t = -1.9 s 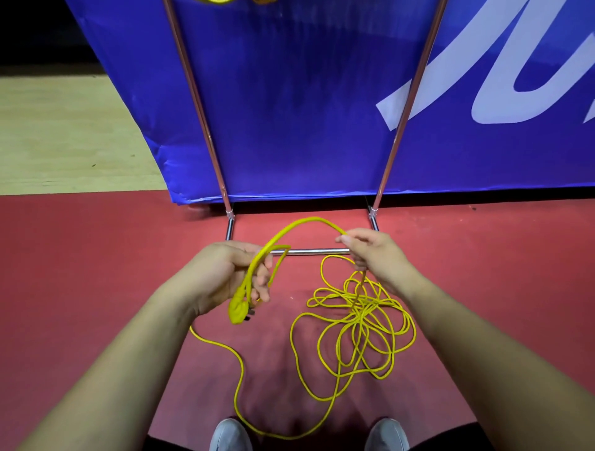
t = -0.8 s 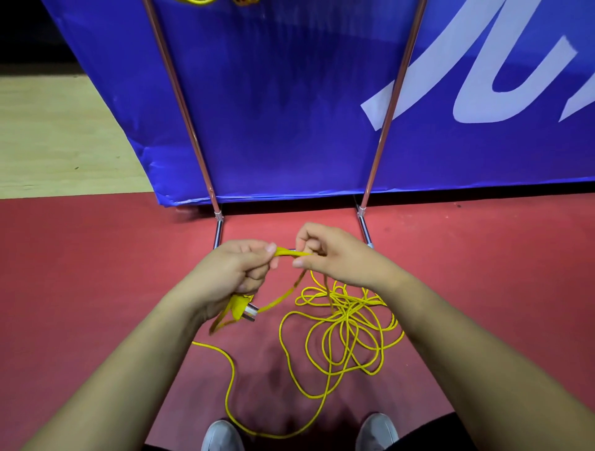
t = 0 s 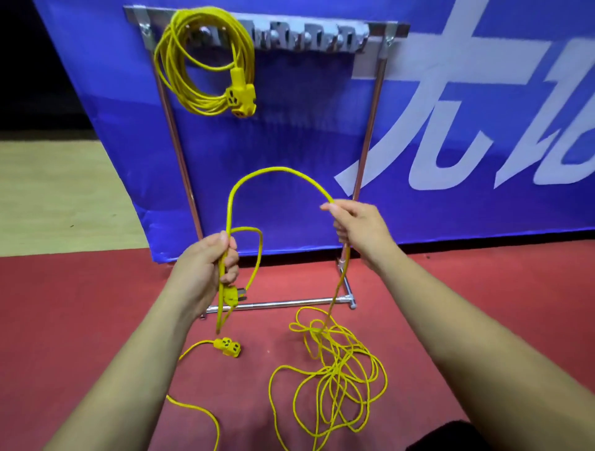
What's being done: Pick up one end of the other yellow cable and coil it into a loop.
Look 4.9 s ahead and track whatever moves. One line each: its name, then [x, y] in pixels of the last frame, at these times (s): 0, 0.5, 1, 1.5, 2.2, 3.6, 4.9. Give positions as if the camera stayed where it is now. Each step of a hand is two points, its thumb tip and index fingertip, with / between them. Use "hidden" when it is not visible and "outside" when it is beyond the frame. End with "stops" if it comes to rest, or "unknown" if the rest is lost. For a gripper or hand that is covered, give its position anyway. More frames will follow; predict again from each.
yellow extension cable: [265, 260] [269, 270] [281, 285] [268, 318] [263, 317] [272, 322] [269, 314]
left hand: [227, 234]/[235, 247] [217, 218]/[223, 236] [256, 244]/[263, 261] [259, 302]/[267, 313] [247, 312]/[252, 322] [253, 289]/[254, 300] [231, 269]/[231, 285]
right hand: [329, 207]/[322, 211] [325, 288]/[323, 293] [289, 238]/[291, 250] [296, 293]/[292, 290] [291, 291]/[289, 295] [282, 302]/[283, 281] [305, 301]/[309, 303]

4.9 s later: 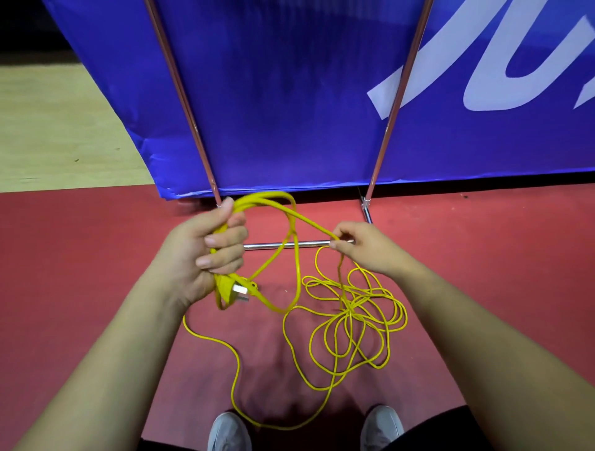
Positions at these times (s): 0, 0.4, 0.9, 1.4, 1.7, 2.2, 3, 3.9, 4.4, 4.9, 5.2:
yellow extension cable: [288, 260] [276, 255] [271, 279] [253, 280] [262, 295] [267, 284] [278, 278] [276, 265] [275, 269] [279, 257] [255, 263]
left hand: [237, 203]/[236, 224] [218, 191]/[224, 211] [280, 243]/[288, 259] [251, 242]/[267, 257] [267, 261]/[280, 276] [250, 246]/[255, 262] [257, 232]/[255, 247] [255, 228]/[254, 239] [246, 212]/[252, 223] [224, 191]/[239, 209] [247, 213]/[259, 220]
right hand: [330, 245]/[335, 247] [333, 256]/[338, 256] [287, 243]/[295, 251] [324, 235]/[315, 240] [280, 264]/[278, 269] [319, 260]/[318, 260] [299, 263]/[307, 261] [432, 74]/[405, 78] [381, 172]/[373, 185] [354, 239]/[352, 245] [338, 267]/[335, 272]

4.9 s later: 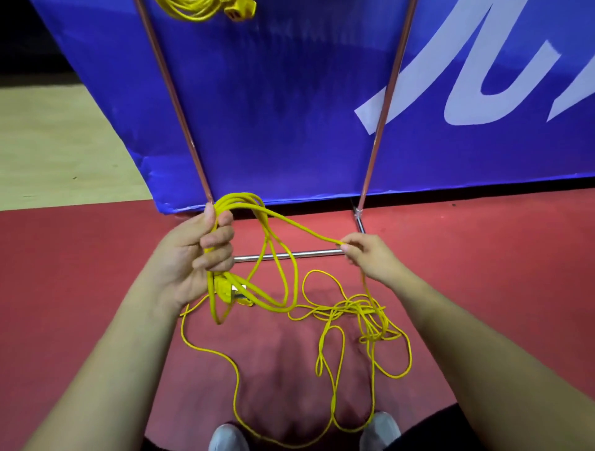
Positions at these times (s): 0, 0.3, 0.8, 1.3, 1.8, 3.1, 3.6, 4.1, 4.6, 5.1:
yellow extension cable: [274, 265] [252, 272] [279, 303] [265, 295] [290, 293] [272, 303] [294, 320] [297, 306] [295, 310] [302, 289]
left hand: [223, 205]/[237, 221] [244, 225]/[255, 231] [292, 267]/[296, 275] [267, 267]/[275, 274] [272, 251]/[270, 258] [260, 266]/[270, 274] [297, 281]/[292, 280] [291, 280]/[286, 289] [263, 281]/[253, 276] [270, 241]/[257, 256]
right hand: [344, 247]/[343, 253] [330, 274]/[327, 279] [300, 246]/[306, 246] [329, 230]/[326, 239] [307, 291]/[321, 292] [312, 251]/[310, 263] [297, 270]/[304, 273] [313, 255]/[315, 252] [322, 259]/[327, 256] [327, 252]/[332, 250]

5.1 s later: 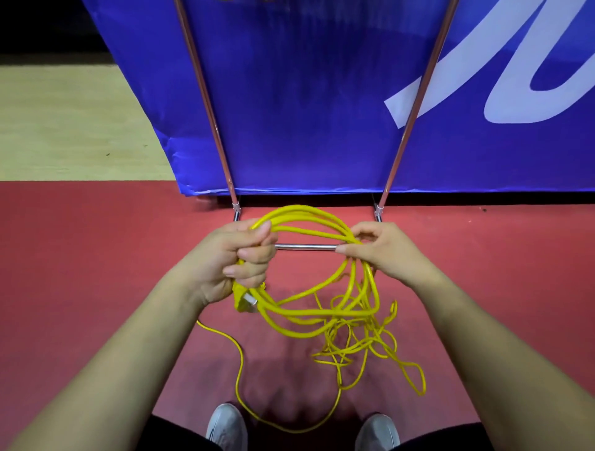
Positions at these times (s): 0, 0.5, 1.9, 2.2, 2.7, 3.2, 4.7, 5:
yellow extension cable: [307, 284] [291, 246] [324, 244] [287, 241] [338, 290] [296, 260] [270, 280] [289, 260]
left hand: [276, 231]/[262, 245] [254, 162]/[247, 180] [339, 182]/[315, 178] [284, 205]/[275, 216] [372, 231]/[367, 243] [309, 228]/[296, 242] [261, 228]/[267, 246] [252, 206]/[252, 220]
right hand: [337, 248]/[342, 247] [347, 275]/[347, 289] [360, 312]/[370, 326] [410, 219]/[401, 234] [357, 264]/[384, 276] [407, 244]/[412, 257] [364, 233]/[362, 232] [353, 252]/[356, 261]

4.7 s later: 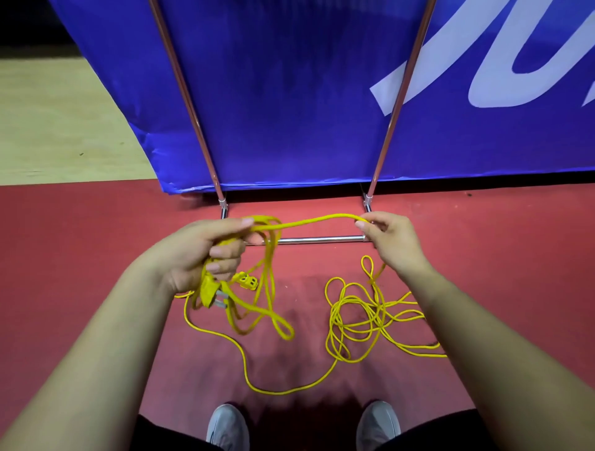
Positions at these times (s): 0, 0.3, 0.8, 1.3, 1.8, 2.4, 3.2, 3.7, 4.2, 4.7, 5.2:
yellow extension cable: [265, 279] [283, 257] [257, 260] [287, 278] [283, 295] [267, 286] [299, 293] [312, 282] [319, 276] [262, 242] [249, 243]
left hand: [253, 225]/[260, 244] [243, 202]/[243, 218] [251, 212]/[252, 218] [290, 240]/[290, 250] [296, 259]/[303, 269] [283, 248]/[283, 264] [296, 257]/[289, 264] [303, 284]/[292, 285] [309, 273]/[311, 280] [246, 198]/[251, 206] [282, 231]/[281, 202]
right hand: [359, 224]/[356, 224] [347, 244]/[351, 253] [330, 293]/[334, 298] [311, 240]/[319, 236] [305, 262]/[307, 260] [331, 235]/[329, 236] [314, 274]/[312, 265] [347, 247]/[341, 236] [339, 235]/[341, 225] [348, 270]/[356, 272] [312, 268]/[318, 273]

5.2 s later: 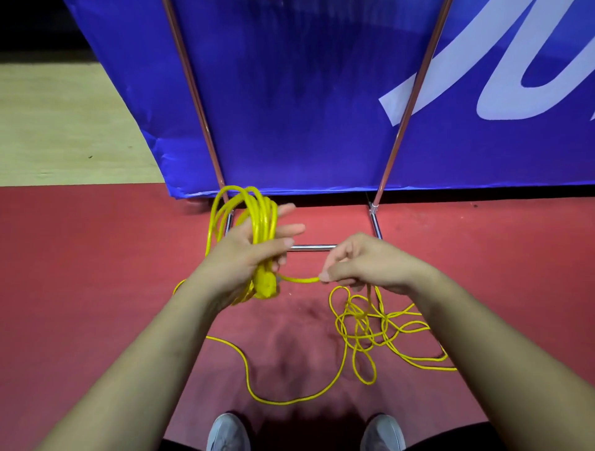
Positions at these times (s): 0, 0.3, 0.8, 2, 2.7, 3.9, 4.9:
yellow extension cable: [260, 251] [298, 282] [262, 273] [311, 307] [301, 299] [296, 282] [238, 256]
left hand: [295, 240]/[294, 210] [303, 253]/[299, 263] [272, 244]/[276, 253] [311, 258]/[311, 273] [316, 288]/[306, 297] [297, 253]/[319, 260] [248, 220]/[255, 232]
right hand: [322, 278]/[329, 283] [327, 267]/[330, 268] [361, 244]/[354, 253] [315, 271]/[316, 257] [331, 252]/[333, 251] [355, 230]/[354, 237] [331, 275]/[332, 277]

